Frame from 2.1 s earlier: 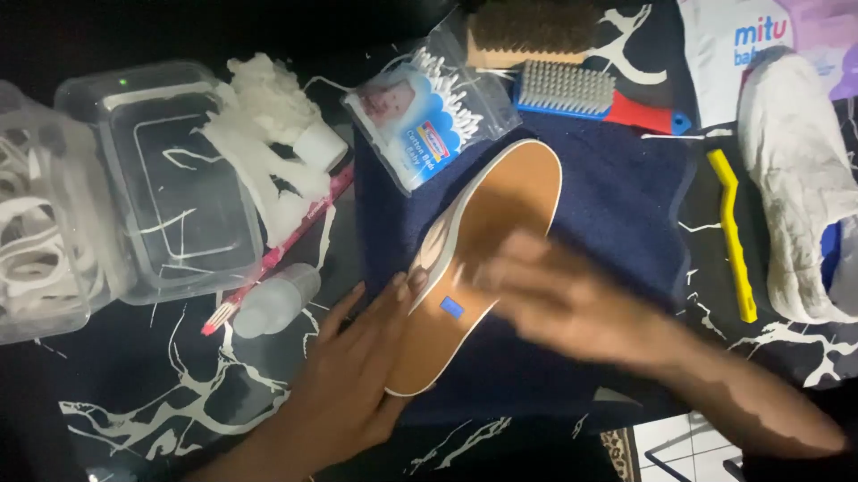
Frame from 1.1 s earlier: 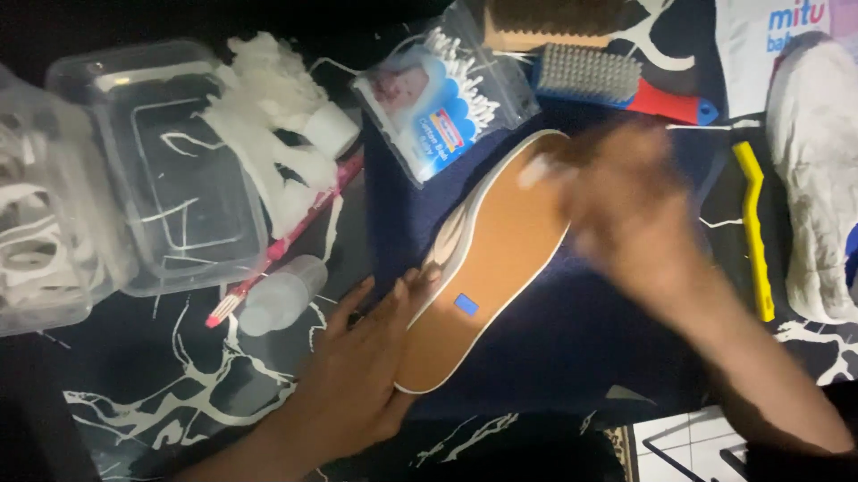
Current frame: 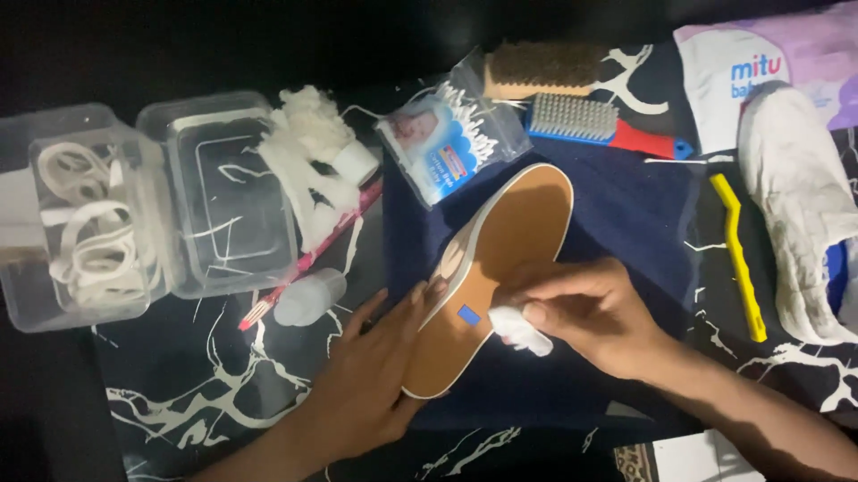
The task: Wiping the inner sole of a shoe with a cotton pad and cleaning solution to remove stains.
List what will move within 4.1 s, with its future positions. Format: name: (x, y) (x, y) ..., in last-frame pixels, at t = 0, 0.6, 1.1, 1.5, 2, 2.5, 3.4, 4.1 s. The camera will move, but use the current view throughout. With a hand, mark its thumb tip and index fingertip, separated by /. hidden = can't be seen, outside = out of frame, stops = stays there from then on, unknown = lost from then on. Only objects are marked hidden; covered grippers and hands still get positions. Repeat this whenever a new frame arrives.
white cotton pad: (517, 328) (547, 224) (569, 205) (555, 233) (471, 344) (474, 342) (435, 346) (431, 377)
left hand: (426, 380)/(435, 293) (422, 378)/(435, 294) (449, 402)/(442, 296) (450, 397)/(441, 297) (451, 394)/(438, 294) (455, 401)/(439, 298) (450, 388)/(430, 293) (436, 384)/(429, 297)
right hand: (527, 317)/(507, 308) (548, 251)/(527, 230) (563, 224)/(547, 209) (552, 236)/(554, 232) (487, 387)/(468, 375) (478, 345)/(468, 343) (469, 395)/(456, 390) (432, 384)/(433, 367)

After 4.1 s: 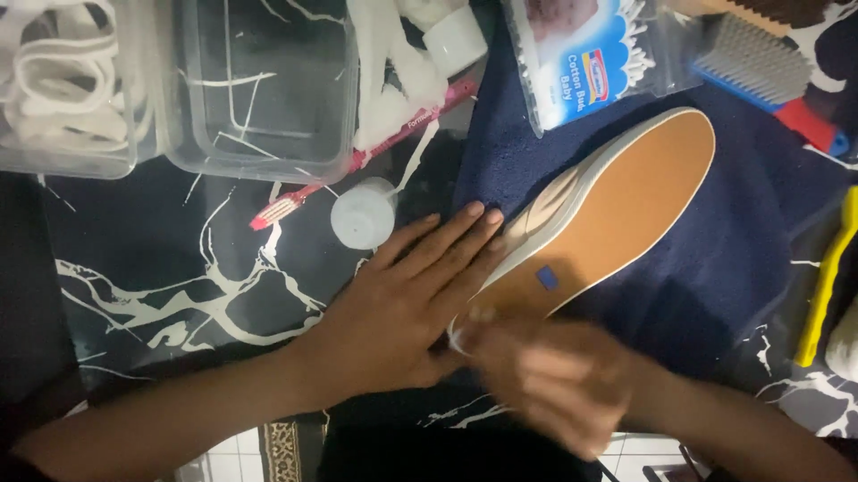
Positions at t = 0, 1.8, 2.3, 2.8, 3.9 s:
white cotton pad: (469, 325) hidden (478, 335) (478, 336) (474, 372)
left hand: (482, 337)/(509, 240) (487, 344)/(520, 236) (466, 351)/(513, 243) (472, 338)/(512, 240) (469, 346)/(514, 244)
right hand: (468, 334)/(474, 315) (682, 256)/(700, 259) (497, 414)/(482, 385) (485, 397)/(479, 382) (492, 430)/(477, 409)

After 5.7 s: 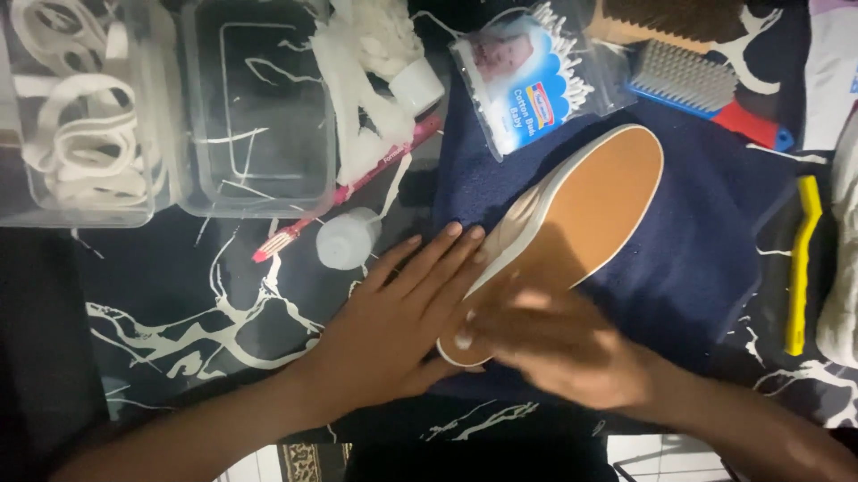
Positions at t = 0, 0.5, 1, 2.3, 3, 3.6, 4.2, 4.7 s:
white cotton pad: (465, 333) (495, 324) (478, 321) (468, 333) (462, 338) (475, 308) (471, 309) (460, 324)
right hand: (491, 339)/(489, 319) (531, 347)/(496, 335) (490, 340)/(493, 320) (482, 327)/(485, 320) (484, 362)/(477, 346) (495, 359)/(483, 344) (510, 344)/(478, 322) (481, 352)/(478, 328)

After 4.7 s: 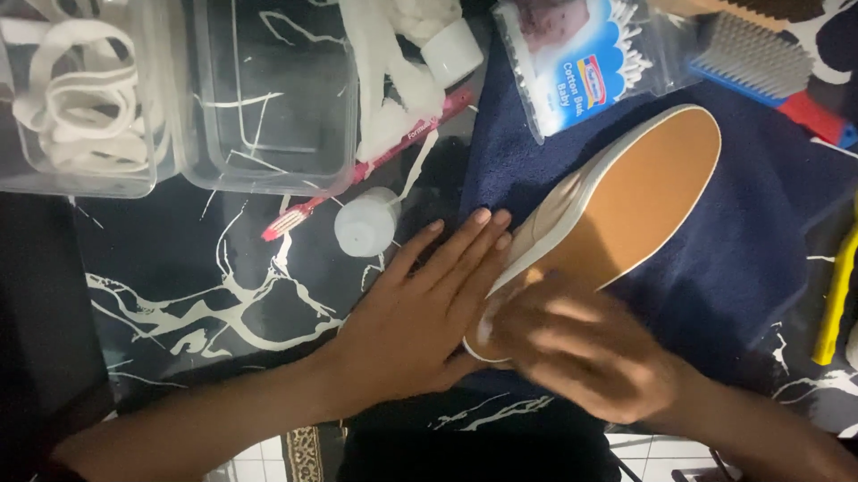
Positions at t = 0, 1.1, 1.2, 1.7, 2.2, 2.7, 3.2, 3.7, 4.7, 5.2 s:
white cotton pad: (485, 325) (640, 190) (639, 191) (690, 191) (561, 352) (684, 220) (588, 319) (614, 285) (607, 294) (569, 332)
left hand: (511, 355)/(509, 242) (497, 356)/(526, 304) (499, 364)/(518, 320) (517, 414)/(540, 352) (502, 390)/(546, 353) (508, 372)/(548, 324) (495, 360)/(540, 324) (478, 348)/(546, 321) (469, 347)/(538, 306) (469, 348)/(536, 306)
right hand: (507, 356)/(504, 330) (635, 191)/(653, 177) (635, 189)/(651, 177) (695, 187)/(685, 178) (600, 351)/(565, 368) (711, 254)/(686, 224) (597, 328)/(573, 314) (619, 312)/(604, 302) (593, 317)/(623, 269) (591, 352)/(573, 326)

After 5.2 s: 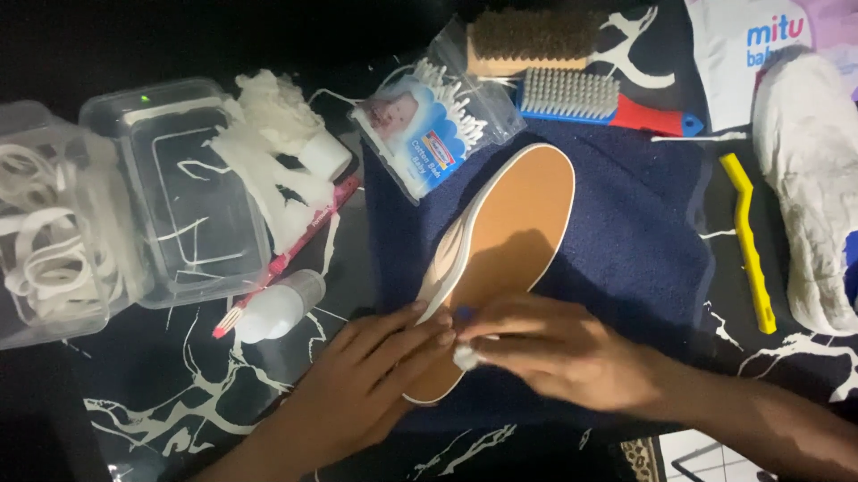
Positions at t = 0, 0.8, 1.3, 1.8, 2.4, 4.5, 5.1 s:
white cotton pad: (466, 355) (444, 368) (438, 354) (432, 344) (446, 356) (538, 248) (504, 299)
left hand: (413, 386)/(451, 336) (415, 379)/(420, 328) (408, 378)/(425, 327) (403, 372)/(430, 323) (406, 375)/(427, 335) (440, 395)/(455, 330) (435, 394)/(432, 307)
right hand: (491, 368)/(467, 349) (465, 401)/(459, 388) (458, 372)/(440, 351) (452, 379)/(438, 346) (456, 368)/(454, 363) (540, 272)/(536, 265) (425, 336)/(413, 306)

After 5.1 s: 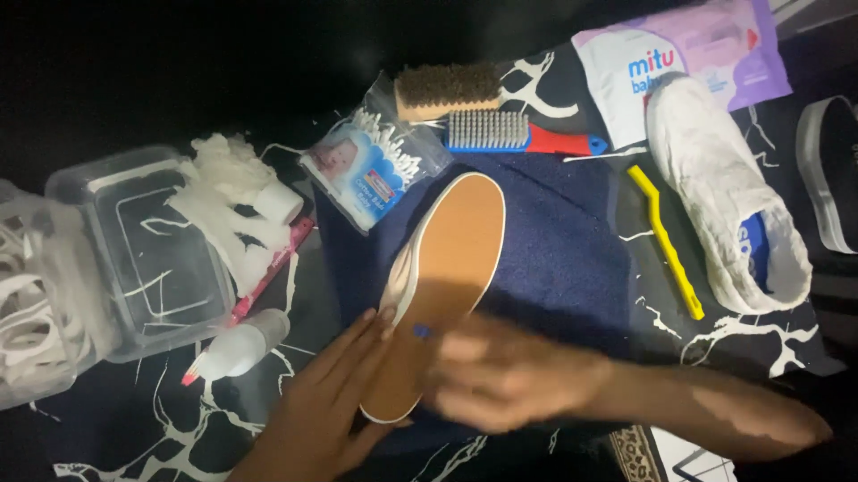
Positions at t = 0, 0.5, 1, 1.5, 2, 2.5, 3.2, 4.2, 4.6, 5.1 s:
white cotton pad: (456, 317) (436, 358) (428, 361) (419, 367) (484, 236) (421, 352) (439, 316) (444, 281) (442, 278) (472, 285)
left hand: (406, 416)/(393, 332) (410, 420)/(394, 332) (400, 409)/(394, 330) (391, 407)/(391, 329) (390, 405)/(385, 328) (392, 403)/(393, 334) (401, 407)/(396, 334) stops
right hand: (386, 360)/(375, 333) (447, 364)/(437, 379) (433, 397)/(430, 391) (451, 412)/(433, 393) (499, 278)/(485, 255) (436, 350)/(431, 347) (469, 326)/(444, 323) (473, 299)/(444, 291) (453, 296)/(448, 287) (487, 291)/(458, 293)

